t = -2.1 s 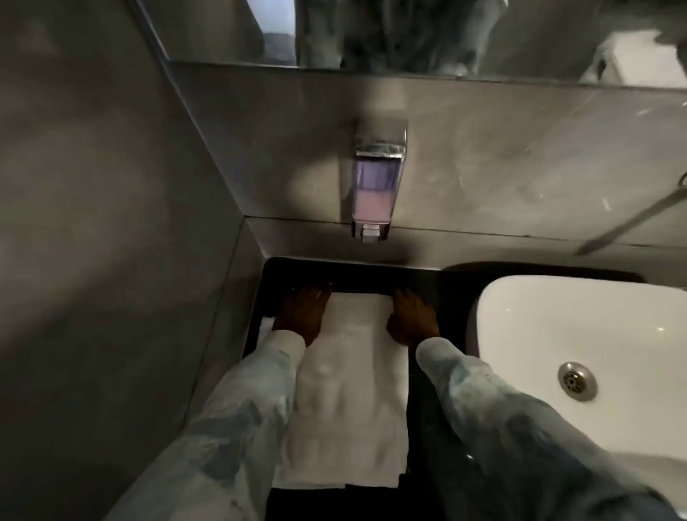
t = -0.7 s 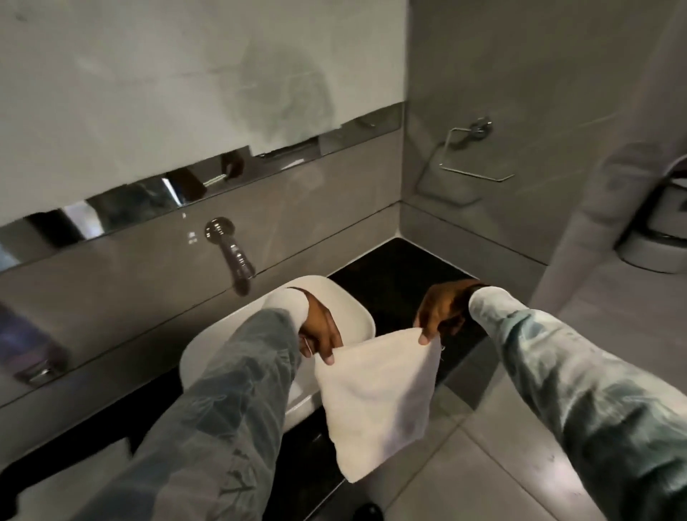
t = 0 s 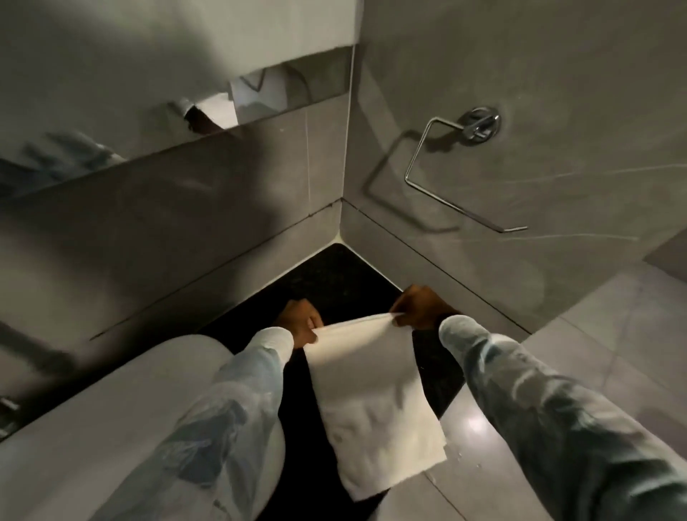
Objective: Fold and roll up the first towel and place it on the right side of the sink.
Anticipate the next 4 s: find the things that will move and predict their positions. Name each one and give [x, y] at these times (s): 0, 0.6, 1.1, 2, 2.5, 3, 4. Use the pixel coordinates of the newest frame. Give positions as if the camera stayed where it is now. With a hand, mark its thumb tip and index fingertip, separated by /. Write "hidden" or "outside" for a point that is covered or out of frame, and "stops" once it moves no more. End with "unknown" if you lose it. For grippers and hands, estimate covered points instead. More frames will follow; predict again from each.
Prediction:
white hand towel: [374, 403] [355, 350] [354, 351] [356, 362] [355, 368] [358, 371] [356, 386]
left hand: [313, 346]/[319, 336] [299, 296]/[299, 302] [299, 298]/[301, 297] [309, 317]/[305, 316] [301, 327]/[304, 318] [306, 337]/[312, 327] [323, 350]/[321, 332]
right hand: [398, 329]/[396, 318] [364, 285]/[365, 288] [355, 283]/[366, 288] [367, 306]/[367, 309] [368, 314]/[368, 306] [367, 325]/[370, 314] [376, 365]/[371, 347]

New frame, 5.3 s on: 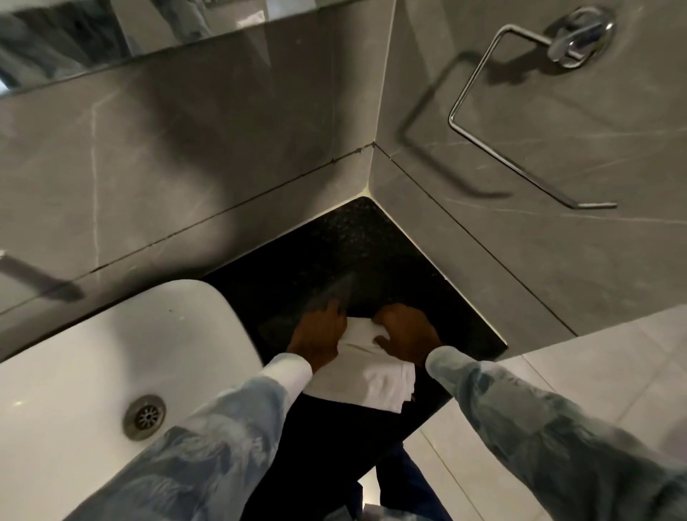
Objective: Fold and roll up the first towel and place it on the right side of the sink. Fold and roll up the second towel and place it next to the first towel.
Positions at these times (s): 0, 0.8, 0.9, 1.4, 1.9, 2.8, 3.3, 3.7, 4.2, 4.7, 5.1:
white hand towel: [363, 363] [361, 367] [360, 362] [363, 360] [366, 379] [371, 235] [368, 228] stops
left hand: [333, 330]/[341, 305] [337, 348]/[343, 314] [334, 345]/[344, 311] [343, 358]/[349, 336] [335, 389]/[337, 364] [354, 226]/[356, 220] [360, 204]/[358, 199] [341, 242]/[339, 208] [177, 370]/[145, 330] outside outside
right hand: [375, 340]/[376, 320] [385, 352]/[378, 337] [382, 349]/[377, 329] [381, 370]/[383, 347] [380, 398]/[375, 363] [375, 248]/[386, 240] [363, 245]/[377, 238] [372, 252]/[399, 227] [259, 350]/[279, 283] outside outside

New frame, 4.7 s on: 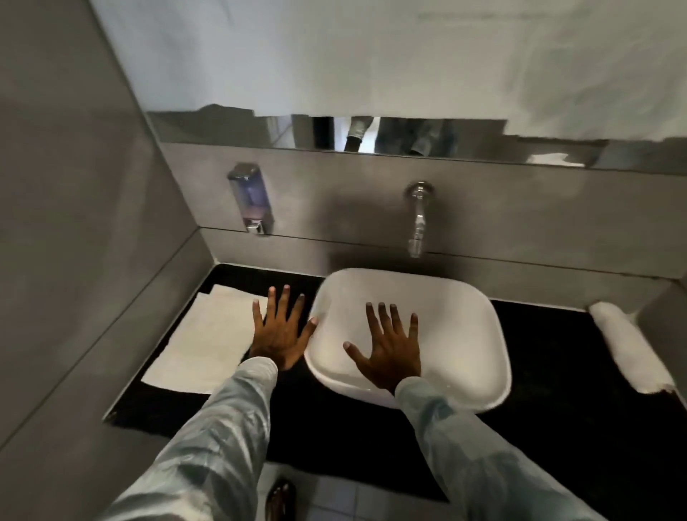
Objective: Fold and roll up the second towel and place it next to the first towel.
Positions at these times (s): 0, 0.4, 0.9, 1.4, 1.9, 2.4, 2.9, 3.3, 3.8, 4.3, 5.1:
white hand towel: [213, 339] [213, 339] [225, 349] [211, 344] [273, 390] [519, 496] [572, 474] [577, 453] [575, 454] [570, 457] [571, 462]
left hand: [313, 319]/[300, 295] [228, 317]/[226, 301] [212, 295]/[223, 278] [198, 300]/[206, 293] unknown
right hand: [348, 341]/[372, 302] [247, 318]/[265, 291] [257, 303]/[268, 293] [250, 305]/[255, 303] [332, 381]/[329, 381] [626, 516]/[629, 518] [661, 455]/[666, 451] [682, 454]/[674, 452] [662, 442]/[672, 461] [652, 453]/[654, 444] [644, 443]/[647, 434]

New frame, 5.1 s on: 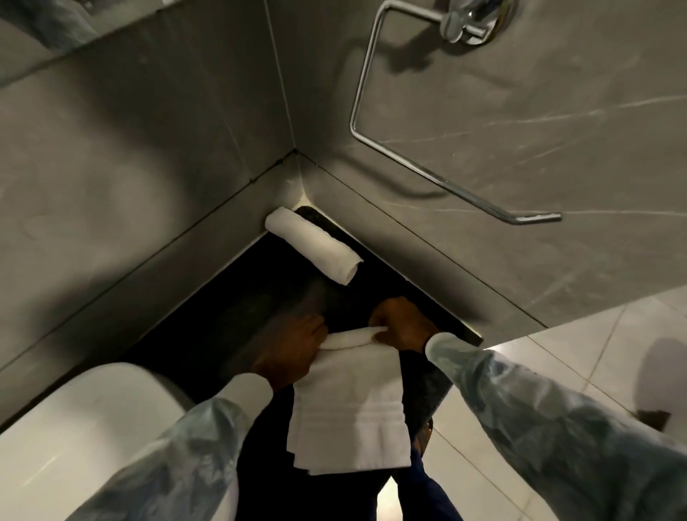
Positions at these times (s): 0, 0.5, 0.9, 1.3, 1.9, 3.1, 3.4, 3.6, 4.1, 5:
white hand towel: [350, 402] [348, 406] [348, 412] [348, 420] [348, 409] [343, 430] [331, 439] [331, 448] [332, 474] [315, 383]
left hand: [306, 363]/[316, 341] [315, 349]/[320, 342] [315, 387]/[322, 363] [321, 373]/[329, 351] [309, 383]/[324, 356] [317, 422]/[322, 403] [306, 437]/[314, 407] [309, 440]/[313, 415] [302, 497]/[306, 479] [274, 418]/[287, 382]
right hand: [374, 339]/[372, 325] [377, 349]/[374, 346] [377, 362]/[370, 346] [383, 389]/[375, 376] [376, 379]/[373, 354] [365, 427]/[363, 396] [369, 458]/[364, 442] [354, 471]/[357, 450] [367, 502]/[355, 472] [327, 413]/[335, 371]

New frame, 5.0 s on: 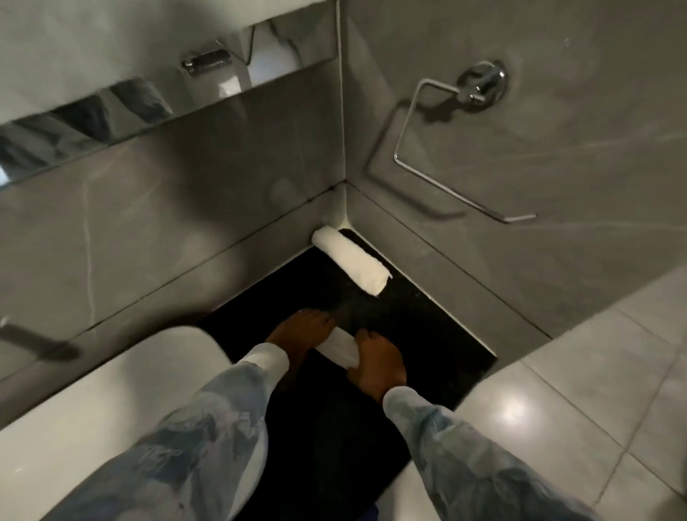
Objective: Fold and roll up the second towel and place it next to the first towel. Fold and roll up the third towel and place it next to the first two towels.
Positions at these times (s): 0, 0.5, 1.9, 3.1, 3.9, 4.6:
white hand towel: [339, 347] [322, 255] stops
white hand towel: hidden hidden outside outside outside [351, 494]
left hand: [303, 367]/[316, 342] [322, 240]/[323, 235] [51, 472]/[12, 437] outside outside [298, 386]/[300, 382]
right hand: [347, 367]/[357, 337] [328, 267]/[337, 247] [131, 461]/[149, 378] outside outside [398, 381]/[396, 370]

